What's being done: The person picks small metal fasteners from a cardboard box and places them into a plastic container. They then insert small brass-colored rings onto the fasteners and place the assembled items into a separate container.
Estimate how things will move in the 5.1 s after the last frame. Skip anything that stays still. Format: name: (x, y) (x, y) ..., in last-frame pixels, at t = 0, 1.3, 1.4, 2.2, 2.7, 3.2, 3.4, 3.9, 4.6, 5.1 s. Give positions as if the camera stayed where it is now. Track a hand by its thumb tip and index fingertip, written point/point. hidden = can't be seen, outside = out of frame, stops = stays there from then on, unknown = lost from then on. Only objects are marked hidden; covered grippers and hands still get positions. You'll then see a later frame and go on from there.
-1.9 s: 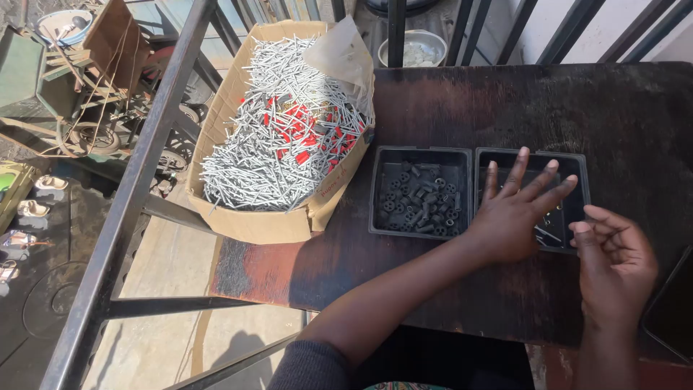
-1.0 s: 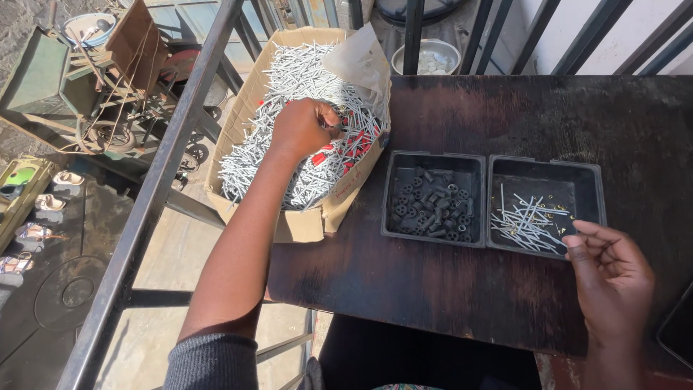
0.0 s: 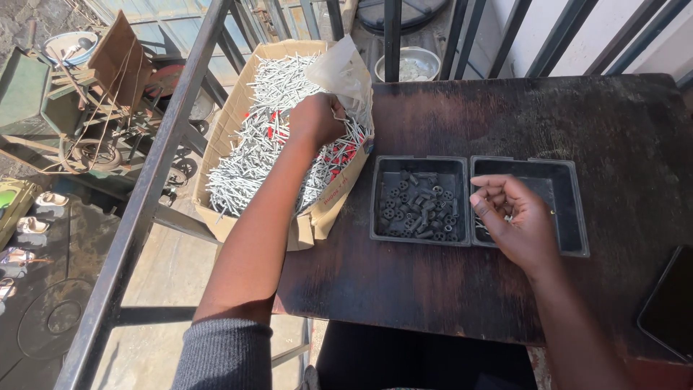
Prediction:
small black plastic piece: hidden (338, 122) (337, 124) (405, 161) hidden hidden hidden hidden hidden hidden
small black plastic piece: hidden hidden hidden (350, 215) (348, 219) (415, 200) hidden hidden hidden hidden
left hand: (338, 125)/(341, 120) (327, 119)/(336, 104) (333, 120)/(342, 105) (340, 153)/(347, 116) (315, 176)/(327, 166) (310, 202)/(313, 186) (313, 202)/(318, 185) (310, 208)/(315, 188) (305, 206)/(308, 197) (307, 205)/(314, 188)
right hand: (477, 199)/(478, 179) (345, 117)/(340, 112) (340, 125)/(338, 116) (394, 168)/(388, 164) (354, 225)/(349, 214) (416, 207)/(414, 197) (395, 193)/(388, 184) (257, 137)/(243, 145) (269, 146)/(251, 141) (277, 126)/(268, 123)

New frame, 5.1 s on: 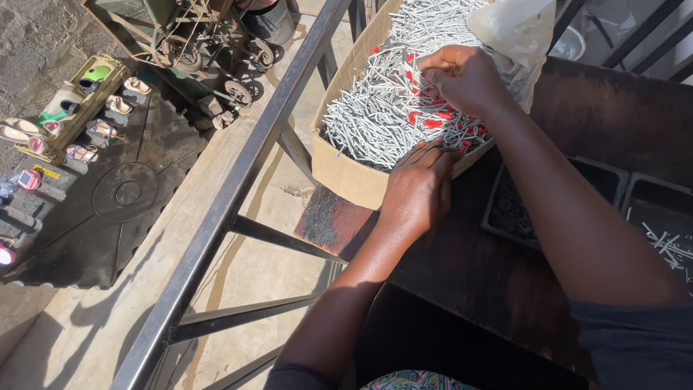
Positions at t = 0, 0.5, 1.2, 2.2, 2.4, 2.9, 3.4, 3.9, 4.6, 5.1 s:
thin white fastener pin: hidden hidden hidden hidden (577, 142) (585, 206) stops
left hand: (445, 172)/(460, 155) (456, 170)/(466, 159) (463, 85)/(478, 75) (488, 86)/(485, 98) (556, 134)/(552, 143) (563, 198)/(564, 201) (561, 195)/(563, 200) (560, 194)/(563, 199) (564, 196)/(564, 199) (565, 200)/(565, 203)
right hand: (429, 72)/(418, 66) (533, 132)/(537, 119) (563, 217)/(563, 199) outside (668, 281)/(678, 258) (661, 249)/(657, 239) (648, 228)/(644, 224) (636, 245)/(633, 238) (687, 223)/(687, 210) (627, 222)/(620, 221)

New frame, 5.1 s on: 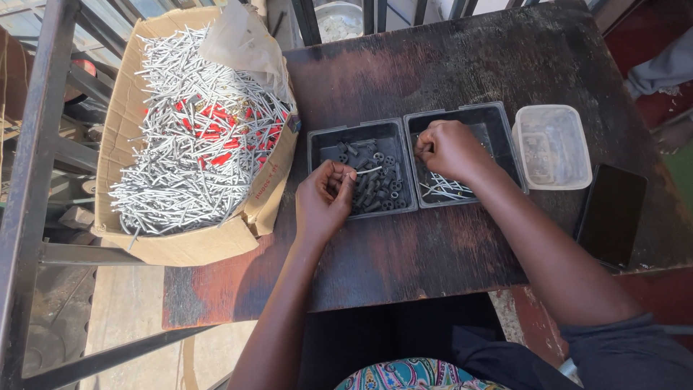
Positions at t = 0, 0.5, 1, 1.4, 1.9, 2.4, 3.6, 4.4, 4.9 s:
thin white fastener pin: (368, 170) (404, 172) hidden hidden hidden hidden hidden hidden hidden
left hand: (349, 172)/(352, 174) (385, 171)/(388, 172) (427, 177)/(424, 176) (436, 184)/(437, 184) (460, 194)/(469, 165) (447, 186)/(450, 174) (476, 138)/(484, 139) (451, 181)/(447, 165) (450, 180)/(448, 166)
right hand: (424, 155)/(419, 157) (429, 152)/(423, 150) (475, 121)/(468, 119) (549, 139)/(529, 145) (489, 173)/(492, 173) (484, 174)/(489, 171) (489, 142)/(490, 136) (478, 149)/(472, 148) (468, 151)/(466, 151)

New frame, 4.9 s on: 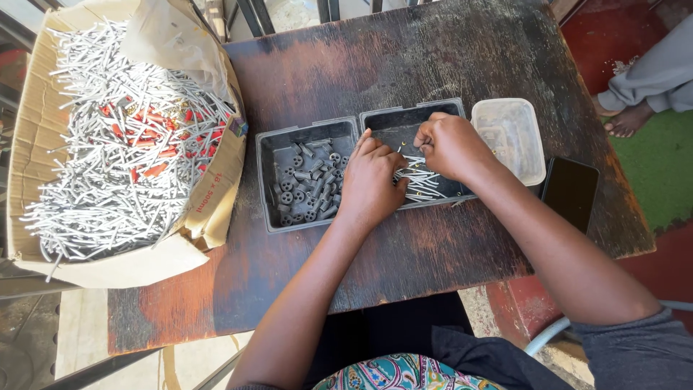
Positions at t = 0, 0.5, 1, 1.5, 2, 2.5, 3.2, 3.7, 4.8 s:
left hand: (407, 181)/(404, 167) (404, 181)/(405, 172) (400, 181)/(408, 178) (400, 138)/(405, 139) (398, 139)/(398, 139) (399, 150)/(404, 149) (388, 149)/(386, 152) (393, 133)/(389, 134) (380, 188)/(379, 170)
right hand: (426, 149)/(424, 149) (428, 146)/(425, 144) (493, 137)/(483, 133) (423, 158)/(423, 157) (427, 150)/(423, 153) (481, 138)/(473, 130) (411, 155)/(414, 158) (407, 153)/(410, 150) (426, 177)/(430, 161)

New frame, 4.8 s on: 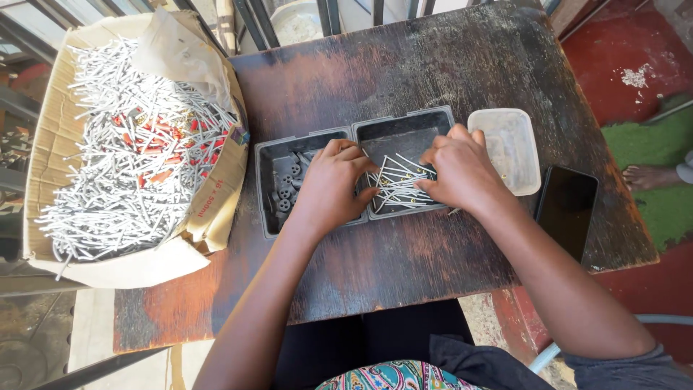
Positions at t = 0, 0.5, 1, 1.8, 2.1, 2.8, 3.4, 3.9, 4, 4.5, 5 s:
small bunch of white fastener pins: hidden hidden (412, 178) (400, 146) (393, 150) hidden hidden hidden hidden hidden hidden
left hand: (374, 194)/(373, 176) (397, 217)/(379, 211) (395, 218)/(380, 213) (393, 219)/(380, 214) (393, 218)/(380, 213) (391, 219)/(378, 214) (391, 217)/(378, 214) (392, 217)/(379, 212) (391, 218)/(380, 213) (370, 179)/(373, 167) (378, 171)/(378, 171)
right hand: (421, 183)/(426, 168) (431, 175)/(434, 174) (410, 185)/(411, 176) (410, 150)/(413, 145) (402, 175)/(402, 171) (408, 146)/(409, 141) (408, 157)/(410, 157) (370, 154)/(370, 153) (374, 155)/(376, 155) (403, 180)/(397, 173) (403, 185)/(399, 180)

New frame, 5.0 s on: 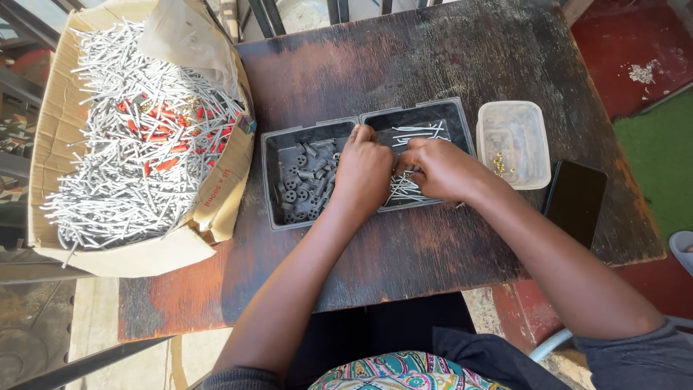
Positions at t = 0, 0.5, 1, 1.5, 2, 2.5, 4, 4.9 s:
left hand: (386, 164)/(386, 163) (386, 164)/(387, 165) (391, 172)/(388, 170) (386, 158)/(385, 159) (399, 160)/(400, 159) (424, 167)/(424, 154) (420, 166)/(419, 167) (445, 144)/(444, 127)
right hand: (412, 178)/(407, 173) (412, 166)/(412, 165) (426, 144)/(416, 140) (399, 181)/(398, 179) (408, 150)/(401, 149) (426, 147)/(418, 144) (437, 161)/(440, 165) (449, 137)/(440, 132)

